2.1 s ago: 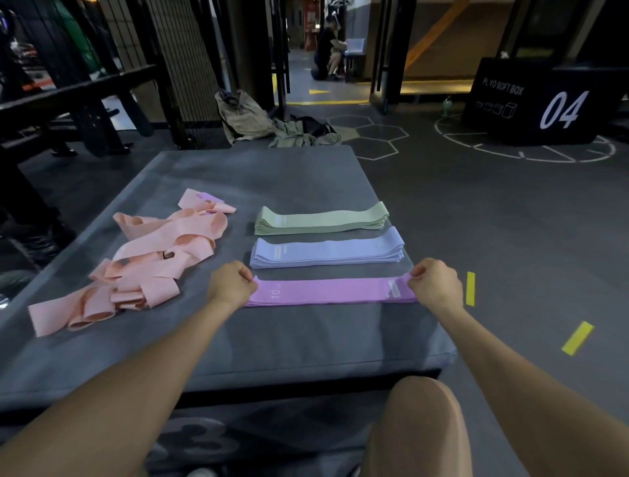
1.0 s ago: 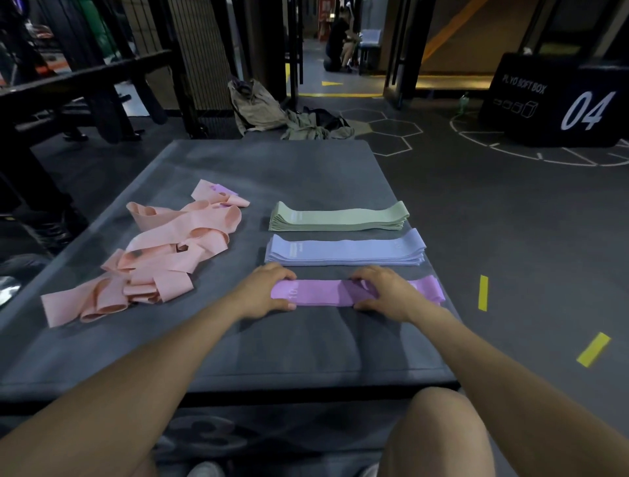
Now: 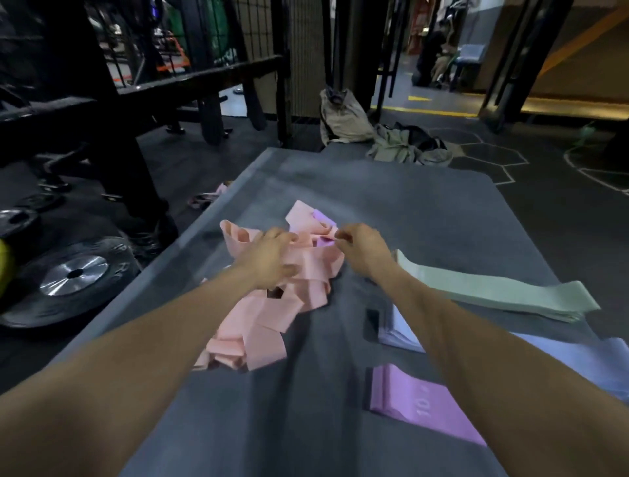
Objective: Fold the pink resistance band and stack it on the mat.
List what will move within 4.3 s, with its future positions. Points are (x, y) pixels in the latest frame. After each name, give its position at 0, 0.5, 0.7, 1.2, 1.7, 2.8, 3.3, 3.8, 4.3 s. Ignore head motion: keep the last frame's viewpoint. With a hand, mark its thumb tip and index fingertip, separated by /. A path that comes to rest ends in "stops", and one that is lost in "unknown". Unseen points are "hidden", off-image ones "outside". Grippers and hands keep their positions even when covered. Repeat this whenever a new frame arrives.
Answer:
purple resistance band: (322, 220) (316, 230) (317, 225) (314, 210) (265, 242) (297, 236) (321, 236) (332, 238) (329, 249)
pile of pink resistance bands: (275, 295) (266, 296) (266, 296) (264, 295) (245, 316) stops
left hand: (297, 267)/(297, 235) (278, 287)/(282, 261) (280, 286)/(285, 257) (268, 241)/(271, 246) (223, 147)/(241, 177) (296, 234)/(286, 212) (248, 171)/(252, 192) (269, 290)/(247, 280) (196, 263)/(212, 254)
right hand: (342, 240)/(336, 243) (308, 245)/(321, 245) (323, 246)/(325, 243) (315, 180)/(315, 180) (275, 142)/(287, 151) (330, 155)/(338, 162) (378, 128)/(379, 136) (462, 149)/(456, 162) (469, 210)/(464, 217)

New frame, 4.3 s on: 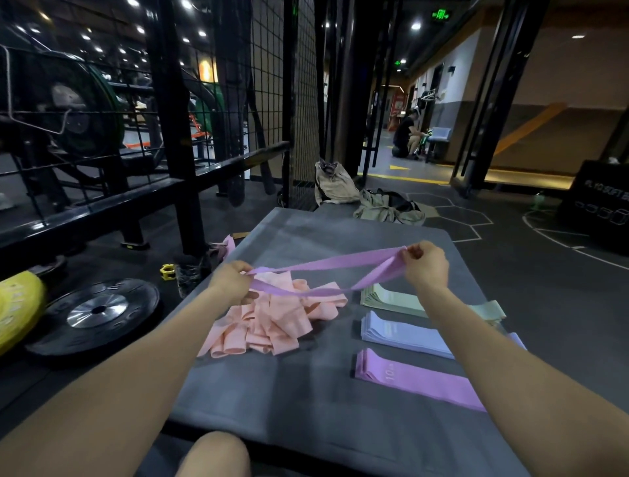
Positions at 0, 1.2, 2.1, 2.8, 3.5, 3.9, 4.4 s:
purple resistance band: (329, 270) (362, 432) (398, 463) (357, 421) (351, 386) (380, 402) (431, 366)
left hand: (247, 279)/(255, 275) (285, 387)/(281, 383) (401, 400)/(398, 404) (342, 329)/(356, 339) (359, 256)/(359, 253) (392, 253)/(393, 252) (413, 393)/(410, 379)
right hand: (407, 248)/(405, 252) (456, 418)/(460, 406) (441, 412)/(447, 412) (357, 349)/(349, 330) (369, 255)/(379, 269) (393, 248)/(393, 248) (478, 264)/(470, 259)

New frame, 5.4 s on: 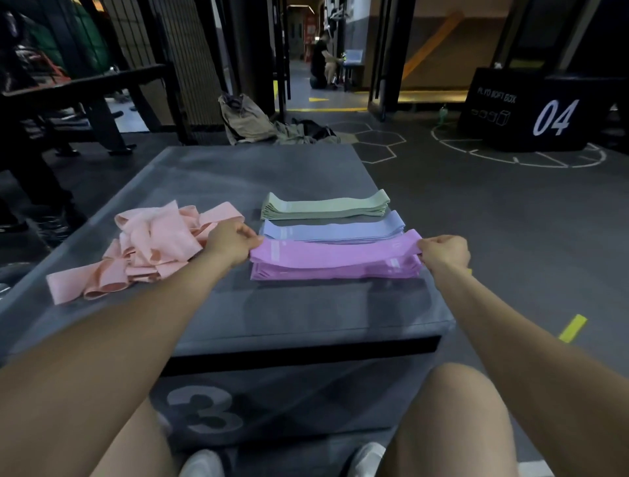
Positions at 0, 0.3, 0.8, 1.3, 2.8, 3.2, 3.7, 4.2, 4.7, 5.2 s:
purple resistance band: (336, 253) (339, 261) (337, 266) (345, 267) stops
pile of pink resistance bands: (149, 246) (149, 246) (149, 246) (149, 246) (149, 246) (149, 246) (149, 246) (149, 242) (164, 229) (152, 223)
left hand: (261, 239)/(256, 242) (272, 241)/(263, 242) (274, 254)/(262, 253) (281, 240)/(269, 232) (350, 278)/(346, 250) (279, 259)/(285, 249) (257, 259)/(261, 251) (141, 282)/(114, 243) (155, 234)/(150, 232) (152, 244)/(135, 208)
right hand: (426, 247)/(418, 247) (426, 250)/(419, 254) (420, 255)/(419, 262) (401, 246)/(405, 230) (370, 276)/(364, 252) (303, 273)/(303, 263) (281, 261)/(279, 244) (176, 262)/(182, 230) (194, 224)/(187, 224) (189, 201)/(189, 207)

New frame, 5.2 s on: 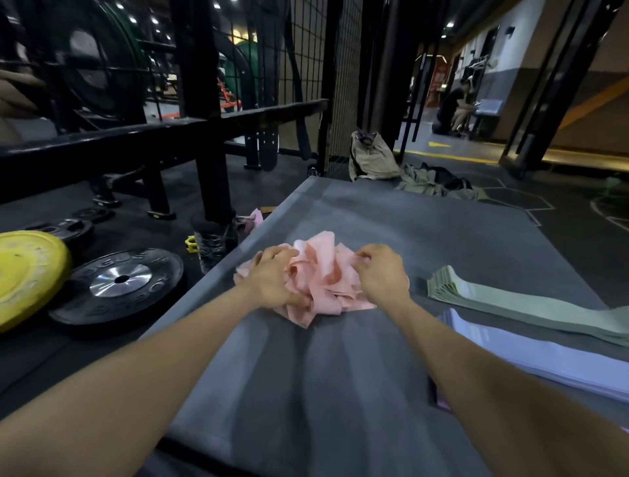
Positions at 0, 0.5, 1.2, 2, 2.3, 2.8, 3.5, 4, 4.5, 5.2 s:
pink resistance band: (346, 266) (372, 224) (337, 293) (325, 365) (297, 373) (284, 388) (316, 376) (296, 384) (303, 376) (306, 366)
left hand: (309, 301)/(297, 250) (374, 223)/(376, 192) (318, 211)/(318, 212) (311, 234)/(336, 225) (312, 220)/(326, 213) (327, 283)/(314, 265) (288, 241)/(310, 254) (279, 260)/(310, 275) (246, 277)/(264, 252) (212, 270)/(212, 286)
right hand: (362, 260)/(358, 266) (391, 188)/(381, 192) (424, 177)/(441, 208) (362, 230)/(376, 208) (344, 217)/(356, 229) (347, 171)/(368, 208) (293, 300)/(309, 285) (324, 314)/(322, 327) (374, 282)/(371, 310) (402, 289)/(396, 315)

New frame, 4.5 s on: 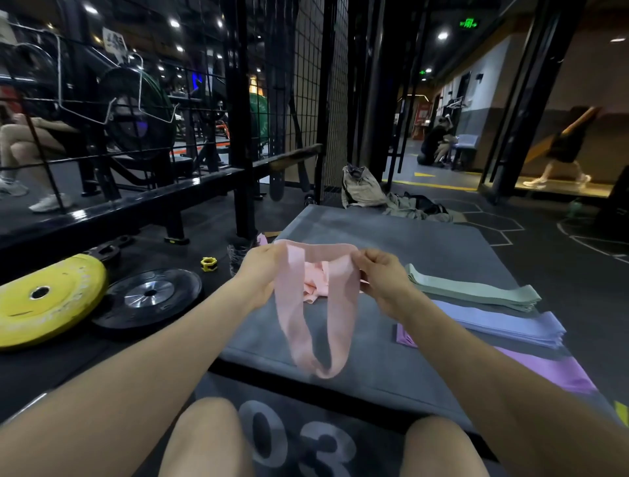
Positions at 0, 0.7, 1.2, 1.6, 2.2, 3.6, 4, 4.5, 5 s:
pink resistance band: (316, 305) (318, 300) (300, 306) (314, 310) (315, 314) (312, 315) (312, 321) stops
pink resistance band: hidden hidden hidden hidden hidden hidden hidden (333, 266) (338, 253)
pile of pink resistance bands: (316, 281) (316, 281) (316, 281) (316, 281) (316, 281) (316, 281) (316, 281) (316, 281) (329, 250)
left hand: (290, 250)/(294, 244) (269, 252)/(272, 257) (297, 241)/(306, 247) (304, 271)/(292, 293) (244, 293)/(246, 310) (250, 301)/(240, 293) (259, 308)/(250, 298) (317, 299)/(313, 274) (319, 280)/(317, 265)
right hand: (351, 256)/(349, 267) (365, 260)/(361, 268) (320, 262)/(308, 263) (353, 240)/(356, 256) (385, 286)/(399, 298) (379, 306)/(382, 303) (381, 313)/(383, 303) (350, 279)/(341, 270) (351, 244)/(344, 246)

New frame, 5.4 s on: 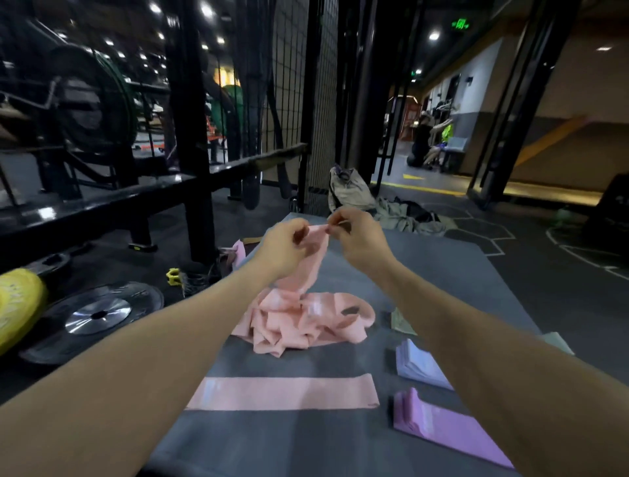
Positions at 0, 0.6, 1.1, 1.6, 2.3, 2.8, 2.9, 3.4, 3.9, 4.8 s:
pink resistance band: (308, 261) (308, 249) (326, 258) (305, 319) (324, 325) (296, 364) (290, 375) (281, 390) (279, 388) (295, 391)
left hand: (317, 245)/(308, 241) (327, 200)/(320, 203) (309, 183)/(324, 191) (323, 226)/(328, 247) (253, 339)/(224, 357) (192, 374)/(195, 365) (191, 373)/(192, 368) (191, 377)/(184, 373) (188, 377)/(186, 370) (281, 407)/(285, 366)
right hand: (331, 226)/(326, 228) (323, 168)/(326, 181) (347, 191)/(338, 181) (348, 210)/(354, 217) (408, 268)/(412, 280) (395, 330)/(402, 340) (392, 350)/(396, 360) (375, 371)/(381, 370) (378, 377)/(379, 376) (325, 404)/(324, 368)

